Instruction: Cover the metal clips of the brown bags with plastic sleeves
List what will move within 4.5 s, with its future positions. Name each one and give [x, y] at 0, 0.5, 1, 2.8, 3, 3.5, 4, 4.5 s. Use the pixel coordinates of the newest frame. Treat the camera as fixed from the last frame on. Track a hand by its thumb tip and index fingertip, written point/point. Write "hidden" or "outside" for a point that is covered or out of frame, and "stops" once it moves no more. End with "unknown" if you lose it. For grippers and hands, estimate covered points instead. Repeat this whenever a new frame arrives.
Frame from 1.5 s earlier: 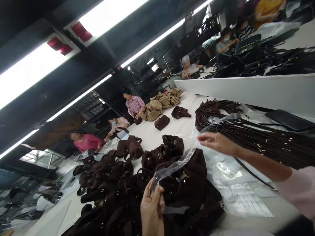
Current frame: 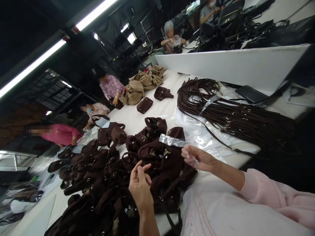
clear plastic sleeve: [176, 144] [184, 164] [165, 141] [161, 127] [167, 117] [169, 133] [183, 137] [185, 154]
brown strap with metal clips: [162, 203] [162, 208] [149, 166] [178, 153] [179, 142] [177, 154] [175, 188] [165, 180]
left hand: [142, 165]/[142, 162] [144, 184]/[142, 171] [151, 171]/[146, 157] [200, 170]/[201, 158] [183, 164]/[185, 160] [183, 155]/[183, 150] [171, 171]/[171, 167] [171, 184]/[169, 170]
right hand: [188, 148]/[189, 151] [185, 160]/[183, 164] [164, 144]/[163, 147] [161, 124]/[162, 125] [166, 113]/[167, 116] [170, 128]/[169, 132] [183, 133]/[183, 135] [181, 147]/[181, 147]

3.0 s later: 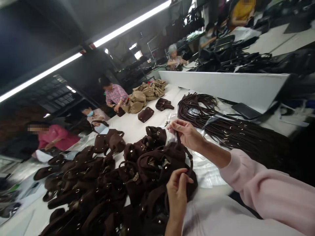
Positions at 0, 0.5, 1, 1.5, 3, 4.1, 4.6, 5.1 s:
clear plastic sleeve: [171, 127] [172, 141] [183, 147] [185, 166] [180, 153] [176, 164] [181, 151] [176, 162]
brown strap with metal clips: [181, 151] [179, 163] [175, 201] [166, 190] [181, 181] [177, 178] [181, 174] [177, 179]
left hand: [184, 174]/[186, 171] [184, 164]/[184, 160] [172, 182]/[171, 178] [172, 195]/[169, 180] [181, 189]/[182, 185] [177, 180]/[183, 184] [184, 185]/[183, 180] [178, 176]/[175, 174]
right hand: [171, 123]/[171, 126] [173, 137]/[172, 141] [184, 144]/[184, 145] [181, 158]/[181, 158] [179, 149]/[179, 150] [176, 162]/[173, 166] [180, 151]/[178, 153] [176, 167]/[174, 171]

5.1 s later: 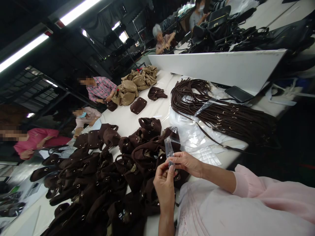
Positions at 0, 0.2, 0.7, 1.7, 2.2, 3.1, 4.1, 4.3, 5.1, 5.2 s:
clear plastic sleeve: [169, 153] [174, 150] [172, 151] [170, 154] [174, 151] [174, 148] [172, 147] [173, 147] [172, 149] [173, 150]
brown strap with metal clips: [171, 169] [175, 165] [172, 167] [170, 168] [173, 163] [175, 163] [175, 162] [175, 161] [175, 164] [176, 164]
left hand: [172, 166]/[169, 163] [175, 167]/[175, 164] [173, 169]/[173, 167] [169, 169]/[171, 170] [174, 167]/[175, 164] [175, 164]/[179, 166] [175, 162]/[176, 160] [174, 163]/[175, 160] [172, 160]/[172, 160] [171, 160]/[173, 164]
right hand: [170, 157]/[168, 161] [172, 148]/[171, 151] [172, 153]/[168, 154] [172, 165]/[173, 172] [175, 158]/[172, 151] [175, 157]/[173, 161] [174, 154]/[172, 157] [174, 156]/[173, 161] [176, 156]/[175, 157] [176, 156]/[176, 158]

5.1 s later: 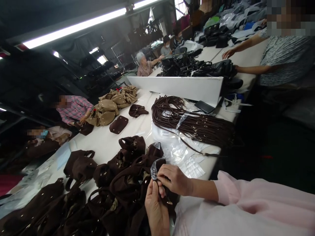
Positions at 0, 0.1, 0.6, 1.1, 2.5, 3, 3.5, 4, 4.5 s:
clear plastic sleeve: [155, 170] [155, 171] [159, 170] [162, 169] [159, 170] [159, 169] [161, 169] [160, 174] [162, 177]
left hand: [155, 183]/[156, 183] [155, 183]/[157, 188] [161, 182]/[157, 180] [162, 184]/[162, 182] [160, 186]/[162, 185] [161, 184]/[165, 187] [157, 186]/[162, 186] [157, 187]/[161, 191] [163, 190]/[167, 200]
right hand: [159, 177]/[159, 179] [159, 176]/[159, 179] [164, 181]/[165, 184] [166, 182]/[162, 172] [157, 167]/[162, 174] [161, 160]/[160, 166] [159, 169]/[163, 168] [158, 182]/[156, 178] [162, 174]/[162, 176]

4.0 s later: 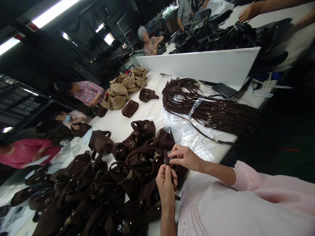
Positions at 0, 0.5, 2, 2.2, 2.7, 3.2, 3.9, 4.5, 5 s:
brown strap with metal clips: [168, 165] [173, 166] [174, 174] [177, 172] [175, 170] [174, 165] [175, 169] [175, 165] [171, 165]
left hand: [168, 166]/[172, 170] [174, 169]/[177, 177] [170, 164]/[173, 171] [175, 167]/[176, 165] [173, 168]/[173, 165] [172, 166]/[176, 166] [176, 174]/[173, 166] [176, 165]/[177, 161] [172, 165]/[171, 160]
right hand: [170, 162]/[167, 158] [173, 155]/[173, 157] [176, 163]/[175, 166] [177, 159]/[176, 162] [176, 166]/[175, 169] [175, 163]/[173, 166] [175, 159]/[174, 163] [177, 159]/[173, 162] [174, 160]/[173, 164]

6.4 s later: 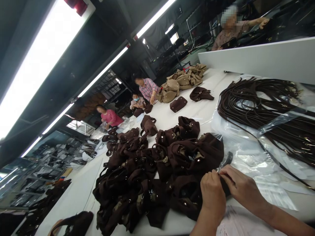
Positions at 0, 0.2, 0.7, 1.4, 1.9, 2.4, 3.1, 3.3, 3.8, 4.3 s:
clear plastic sleeve: [225, 162] [221, 160] [224, 162] [217, 159] [227, 152] [223, 153] [228, 156] [229, 157] [230, 157] hidden
brown strap with metal clips: [222, 180] [222, 178] [227, 181] [217, 177] [224, 172] [218, 169] [225, 173] [227, 174] [230, 170] [207, 142]
left hand: [213, 178]/[220, 178] [218, 174]/[222, 180] [216, 179]/[223, 180] [215, 171]/[216, 175] [223, 180]/[226, 187] [218, 167]/[219, 175] [225, 177]/[225, 184] [227, 179]/[228, 187] [227, 175]/[229, 183] [210, 63]/[206, 78]
right hand: [223, 175]/[220, 176] [224, 173]/[223, 174] [224, 173]/[223, 176] [218, 174]/[217, 178] [228, 157]/[228, 158] [222, 169]/[223, 173] [226, 166]/[226, 170] [226, 169]/[227, 168] [232, 164]/[233, 166] [215, 63]/[210, 64]

